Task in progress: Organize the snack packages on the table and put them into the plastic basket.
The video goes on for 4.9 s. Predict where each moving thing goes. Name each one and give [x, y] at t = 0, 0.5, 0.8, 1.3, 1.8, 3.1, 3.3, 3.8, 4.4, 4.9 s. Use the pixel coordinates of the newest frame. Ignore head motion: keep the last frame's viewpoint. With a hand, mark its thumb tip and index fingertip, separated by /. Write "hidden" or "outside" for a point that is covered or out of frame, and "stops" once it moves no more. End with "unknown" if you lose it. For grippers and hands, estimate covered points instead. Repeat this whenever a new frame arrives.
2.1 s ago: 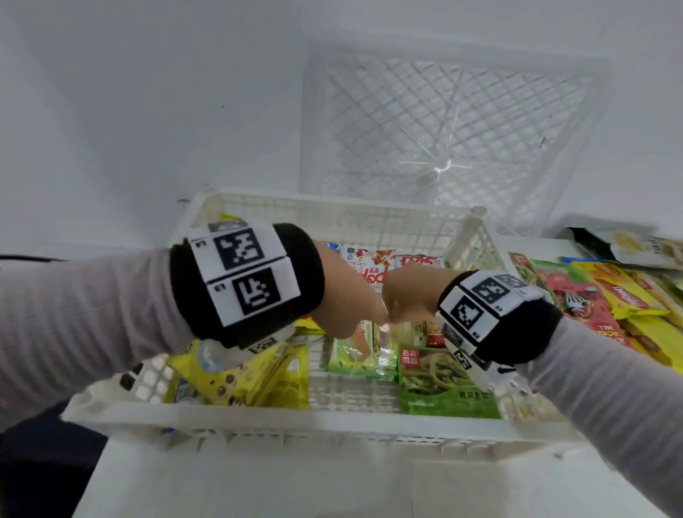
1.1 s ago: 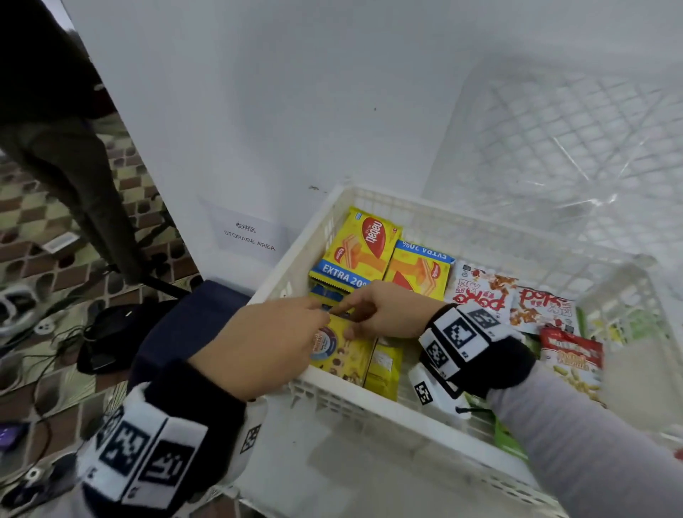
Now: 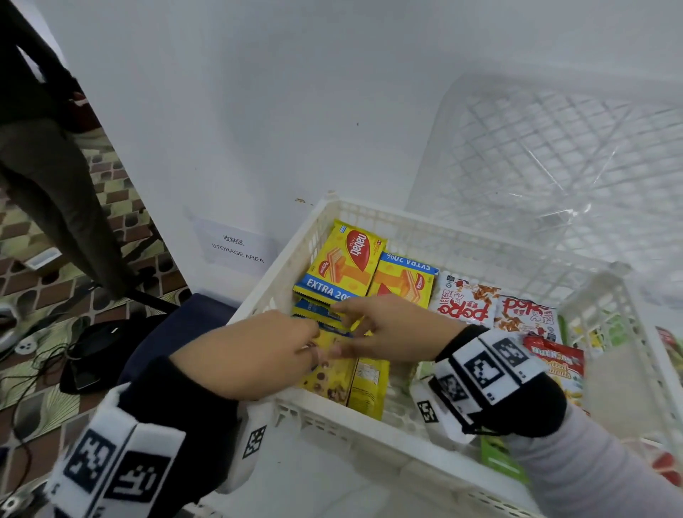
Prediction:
left hand: [325, 349]/[313, 349] [376, 304]/[369, 267] [371, 309]/[361, 271] [366, 290]/[357, 267] [395, 238]/[389, 211] outside outside outside outside outside
right hand: [326, 357]/[327, 306] [389, 355]/[395, 275] [381, 343]/[397, 272] [378, 344]/[396, 269] [422, 285]/[436, 242] outside outside outside outside outside

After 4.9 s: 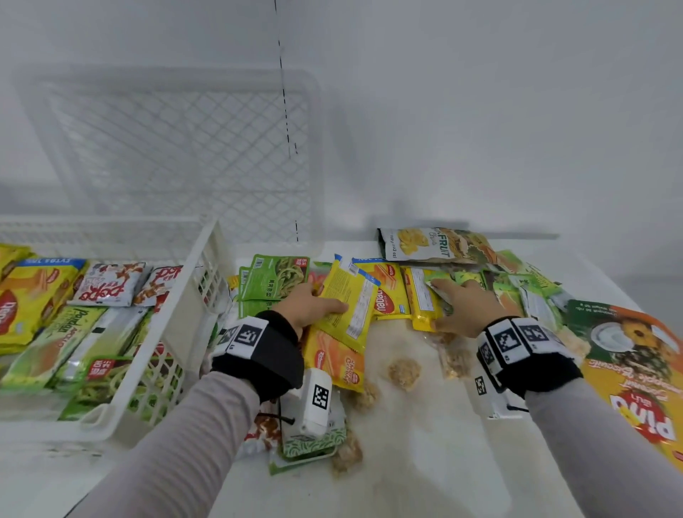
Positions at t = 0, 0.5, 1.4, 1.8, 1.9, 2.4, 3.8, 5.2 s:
yellow Nabati wafer pack with blue edge: [348, 302] [343, 267] outside outside outside outside [39, 251] outside
yellow-orange Nabati cheese wafer pack: [335, 358] [336, 330] outside outside outside hidden outside outside
pink cocoa ball packet: [318, 280] [248, 274] outside outside outside outside outside outside
green pandan layer cake packet: [448, 286] [447, 296] [16, 164] outside outside outside stops
left hand: [348, 306]/[329, 292] [345, 270]/[340, 270] outside outside outside/[18, 230] [25, 263]/[35, 239] outside outside
right hand: [431, 323]/[434, 280] [464, 311]/[434, 295] [186, 191]/[137, 154] [59, 219]/[57, 205] [78, 244]/[89, 224] [77, 264]/[89, 251] [90, 207]/[133, 224] outside/[13, 266]

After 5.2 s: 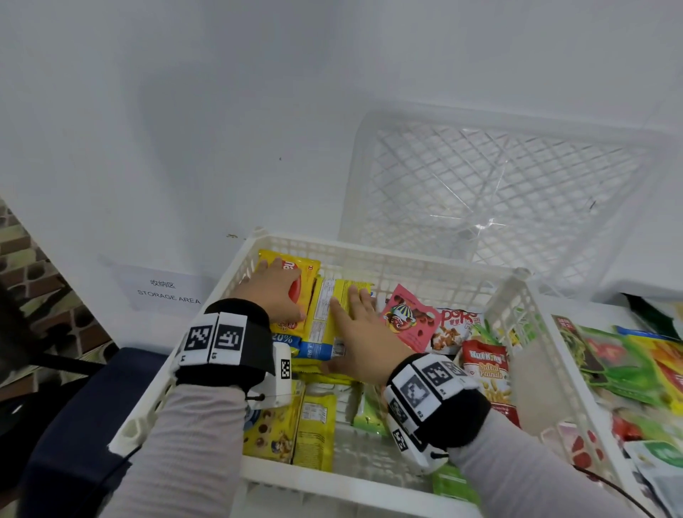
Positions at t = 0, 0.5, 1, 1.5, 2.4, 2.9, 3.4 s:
yellow Nabati wafer pack with blue edge: [333, 315] [333, 309] [358, 313] stops
pink cocoa ball packet: [408, 317] [408, 317] [408, 317] [450, 335] [471, 336] stops
green pandan layer cake packet: [438, 387] [438, 387] [438, 387] [438, 387] [467, 373] [459, 391] [483, 408]
left hand: [304, 316]/[298, 266] [302, 325]/[294, 266] [371, 270]/[367, 246] [410, 336]/[408, 314] [435, 369]/[431, 348] [427, 357]/[436, 359] [385, 371]/[384, 375]
right hand: [321, 365]/[332, 292] [320, 351]/[331, 283] [436, 301]/[435, 280] [458, 341]/[462, 338] [471, 333]/[476, 334] [499, 325]/[498, 325] [482, 322]/[490, 328]

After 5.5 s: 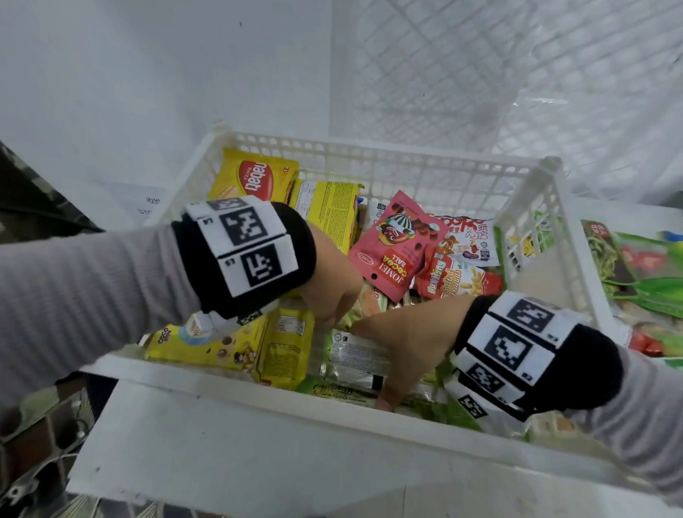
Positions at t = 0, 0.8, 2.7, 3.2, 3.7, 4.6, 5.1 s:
pink cocoa ball packet: [397, 245] [397, 245] [397, 245] [404, 240] [402, 251] [326, 193] [308, 185]
green pandan layer cake packet: [357, 361] [340, 337] [366, 366] stops
red salted peanuts packet: [459, 280] [459, 280] [459, 280] [459, 280] [450, 284] [355, 296] [285, 338]
left hand: [329, 311]/[325, 313] [342, 303]/[351, 300] unknown
right hand: [371, 410]/[343, 330] [363, 355]/[352, 332] [425, 386]/[371, 409] [432, 276]/[395, 292] [445, 287]/[435, 252] [354, 263]/[361, 267] [319, 302]/[350, 313]

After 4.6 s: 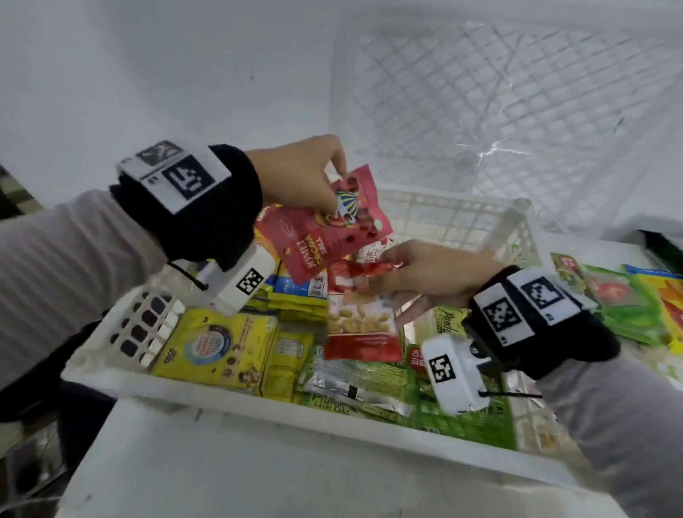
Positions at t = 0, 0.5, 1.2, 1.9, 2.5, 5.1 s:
pink cocoa ball packet: [326, 224] [309, 218] [318, 220] [383, 229] [444, 246] [477, 350]
red salted peanuts packet: [362, 313] [298, 352] [288, 355] [307, 382] stops
left hand: [333, 213]/[343, 180] [309, 218]/[320, 213] [324, 213]/[338, 205] [360, 220]/[383, 212] [392, 231]/[432, 205] [435, 330]/[430, 294]
right hand: [353, 288]/[358, 292] [319, 325]/[347, 336] [325, 401]/[289, 341] [360, 322]/[360, 308] [456, 258]/[439, 250] [468, 295]/[464, 294]

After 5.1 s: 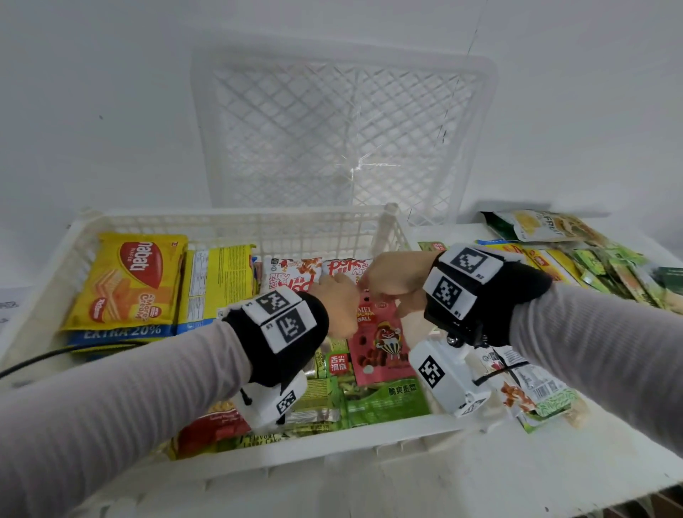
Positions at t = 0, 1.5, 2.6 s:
left hand: [346, 333]/[336, 302] [303, 311]/[306, 301] [286, 369]/[293, 324]
right hand: [365, 294]/[364, 293] [329, 313]/[328, 274] [314, 372]/[306, 305]

